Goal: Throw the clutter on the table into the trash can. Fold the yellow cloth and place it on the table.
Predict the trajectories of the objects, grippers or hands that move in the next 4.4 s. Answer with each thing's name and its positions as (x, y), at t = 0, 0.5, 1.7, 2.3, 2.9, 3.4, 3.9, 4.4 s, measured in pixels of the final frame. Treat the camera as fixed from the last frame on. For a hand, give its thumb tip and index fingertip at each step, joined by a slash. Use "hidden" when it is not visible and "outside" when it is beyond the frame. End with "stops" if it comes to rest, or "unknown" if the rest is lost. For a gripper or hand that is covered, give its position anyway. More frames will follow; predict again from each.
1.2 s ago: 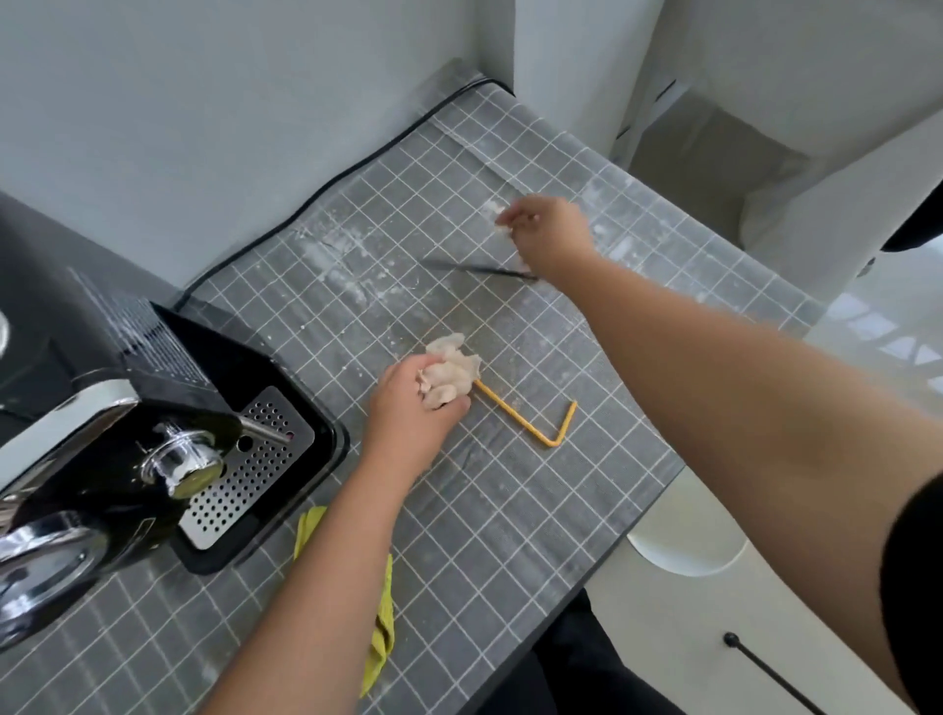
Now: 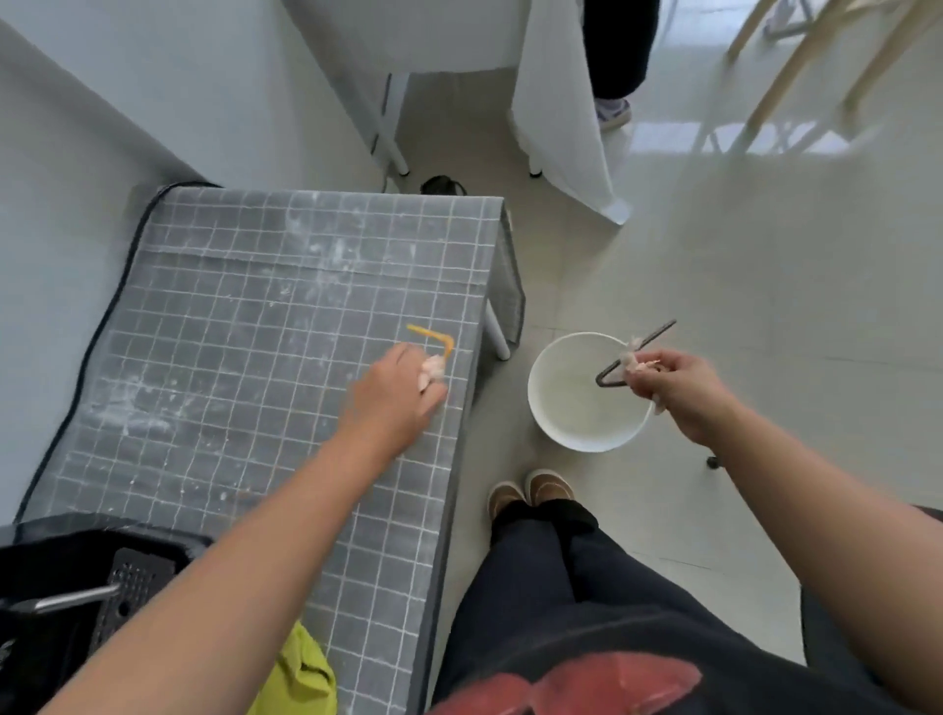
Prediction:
crumpled tissues with yellow straw: (433, 364) (577, 382) (546, 411) hidden hidden hidden hidden hidden
dark bent straw with paper scrap: (631, 355) (614, 407) (572, 404) (572, 404) (572, 404) hidden hidden hidden
yellow cloth: (301, 678) (301, 678) (301, 678) (258, 685) (270, 666) outside outside outside
left hand: (438, 374)/(420, 375) (585, 382)/(580, 392) (471, 371)/(480, 363) outside/(218, 714) (231, 697)/(224, 702) outside outside outside
right hand: (629, 379)/(627, 370) (610, 399)/(615, 404) (550, 334)/(536, 334) (276, 587)/(274, 589) (278, 636)/(283, 628) outside outside outside

